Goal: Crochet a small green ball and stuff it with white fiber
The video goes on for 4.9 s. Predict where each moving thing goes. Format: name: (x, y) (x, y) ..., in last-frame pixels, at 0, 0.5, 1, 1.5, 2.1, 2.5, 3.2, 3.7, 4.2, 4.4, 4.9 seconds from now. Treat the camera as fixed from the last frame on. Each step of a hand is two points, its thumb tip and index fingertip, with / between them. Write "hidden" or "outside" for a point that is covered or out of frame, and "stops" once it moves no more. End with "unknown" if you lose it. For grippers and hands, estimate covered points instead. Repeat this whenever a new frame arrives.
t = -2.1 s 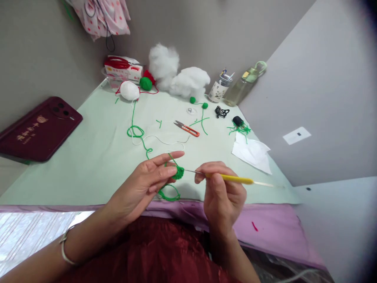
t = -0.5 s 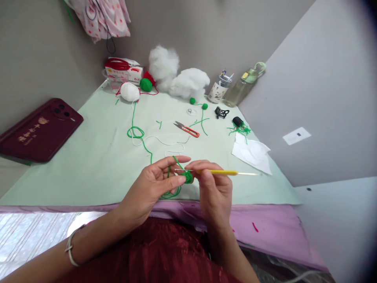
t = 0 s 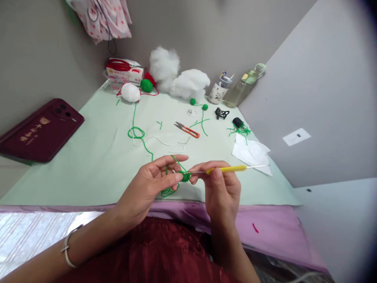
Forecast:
yellow-handled crochet hook: (226, 169) (235, 188) (221, 201) (223, 180) (216, 177) (226, 170) (233, 180) (227, 171) (220, 186) (222, 189) (224, 172)
small green crochet piece with working yarn: (186, 177) (185, 176) (184, 174) (185, 176) (186, 176) (185, 177) (179, 172) (182, 177) (185, 175) (182, 173) (182, 171)
left hand: (186, 173)/(187, 159) (185, 173)/(186, 159) (187, 174)/(186, 157) (186, 172)/(186, 154) (187, 172)/(188, 158) (186, 170)/(187, 158) (183, 167)/(186, 154) (186, 176)/(190, 156) (188, 171)/(188, 154) (187, 167)/(190, 156) (185, 165)/(185, 150)
right hand: (214, 168)/(202, 171) (212, 181)/(201, 178) (196, 184)/(185, 178) (204, 172)/(193, 172) (198, 170)/(190, 170) (214, 169)/(201, 170) (213, 174)/(202, 172) (214, 168)/(203, 172) (194, 177)/(186, 173) (198, 176)/(190, 170) (204, 167)/(196, 167)

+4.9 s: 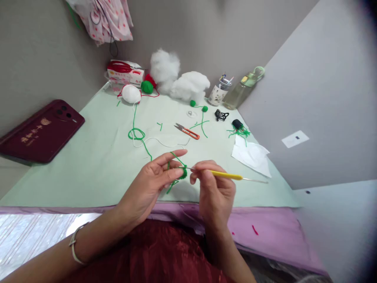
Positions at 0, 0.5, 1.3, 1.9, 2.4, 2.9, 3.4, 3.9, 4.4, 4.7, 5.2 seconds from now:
yellow-handled crochet hook: (224, 175) (227, 171) (228, 179) (239, 180) (236, 181) (226, 194) (228, 191) (238, 186) (234, 183) (234, 183) (233, 180)
small green crochet piece with working yarn: (183, 173) (186, 176) (189, 181) (184, 178) (184, 179) (184, 180) (188, 182) (186, 181) (186, 182) (187, 183) (189, 185)
left hand: (186, 167)/(186, 152) (187, 173)/(188, 157) (193, 175)/(194, 162) (188, 171)/(187, 169) (189, 172)/(186, 171) (189, 172)/(186, 171) (192, 176)/(193, 170) (189, 175)/(190, 171) (189, 175)/(191, 172) (190, 177)/(192, 175) (192, 179)/(185, 150)
right hand: (205, 170)/(197, 169) (210, 168)/(202, 170) (205, 173)/(196, 173) (216, 173)/(205, 174) (213, 174)/(202, 175) (202, 182)/(195, 179) (205, 176)/(199, 172) (215, 177)/(205, 178) (211, 176)/(201, 178) stops

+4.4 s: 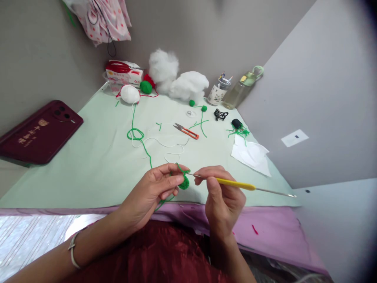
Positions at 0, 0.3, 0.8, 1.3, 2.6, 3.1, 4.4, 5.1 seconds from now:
yellow-handled crochet hook: (233, 183) (232, 183) (231, 180) (225, 197) (228, 182) (232, 185) (199, 217) (205, 212)
left hand: (187, 175)/(189, 172) (188, 177)/(190, 175) (190, 179)/(183, 150) (189, 178)/(181, 150) (188, 177)/(185, 157) (188, 178)/(184, 156) (190, 184)/(173, 145) (190, 177)/(184, 155)
right hand: (209, 176)/(200, 178) (209, 177)/(198, 180) (209, 176)/(201, 179) (202, 182)/(196, 178) (205, 174)/(197, 174) (211, 179)/(201, 182) (188, 187)/(180, 181) (190, 185)/(183, 179)

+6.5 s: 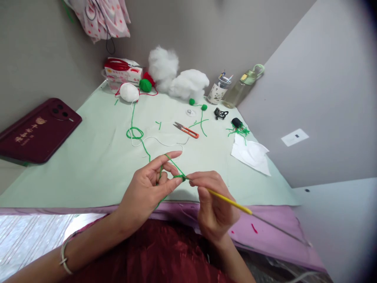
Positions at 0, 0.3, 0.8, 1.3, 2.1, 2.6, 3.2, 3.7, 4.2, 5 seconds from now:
yellow-handled crochet hook: (227, 200) (222, 200) (211, 203) (221, 179) (229, 190) (222, 177) (218, 179) (228, 174) (235, 189) (219, 174)
left hand: (184, 179)/(180, 154) (186, 173)/(186, 159) (187, 172)/(188, 158) (185, 172)/(186, 160) (185, 174)/(185, 157) (183, 170)/(184, 154) (186, 172)/(187, 159) (182, 171)/(186, 162) (183, 170)/(185, 156) (186, 172)/(187, 159)
right hand: (198, 187)/(189, 184) (197, 184)/(188, 178) (193, 182)/(186, 176) (199, 173)/(193, 173) (200, 183)/(190, 181) (203, 172)/(194, 173) (199, 172)/(192, 171) (211, 172)/(199, 174) (204, 179)/(194, 174) (199, 170)/(192, 170)

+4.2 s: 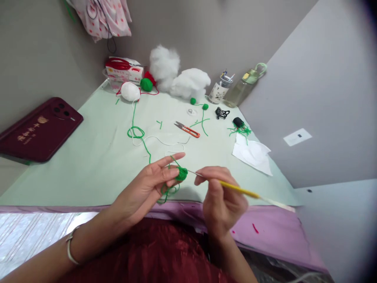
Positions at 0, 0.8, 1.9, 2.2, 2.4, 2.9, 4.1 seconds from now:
yellow-handled crochet hook: (236, 188) (219, 173) (223, 193) (225, 177) (232, 185) (199, 208) (200, 211)
right hand: (205, 178)/(194, 173) (199, 169)/(192, 169) (198, 179)/(188, 176) (203, 172)/(195, 172) (209, 176)/(199, 177) (188, 182)/(181, 176) (189, 184)/(180, 177)

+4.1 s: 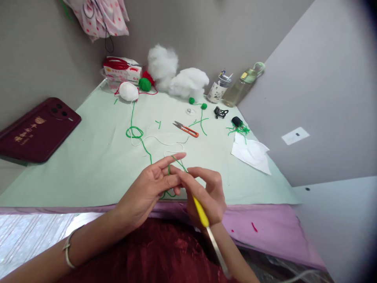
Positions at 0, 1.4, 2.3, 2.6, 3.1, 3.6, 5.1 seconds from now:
yellow-handled crochet hook: (200, 211) (220, 172) (230, 177) (231, 182) (226, 188) (227, 180) (220, 195)
left hand: (186, 172)/(186, 153) (187, 171)/(189, 160) (182, 171)/(181, 170) (183, 171)/(181, 171) (187, 173)/(187, 168) (186, 172)/(186, 159) (184, 170)/(185, 156)
right hand: (189, 183)/(180, 176) (199, 168)/(192, 168) (208, 171)/(199, 173) (207, 173)/(198, 173) (202, 177)/(195, 174) (204, 172)/(195, 173) (196, 180)/(187, 175)

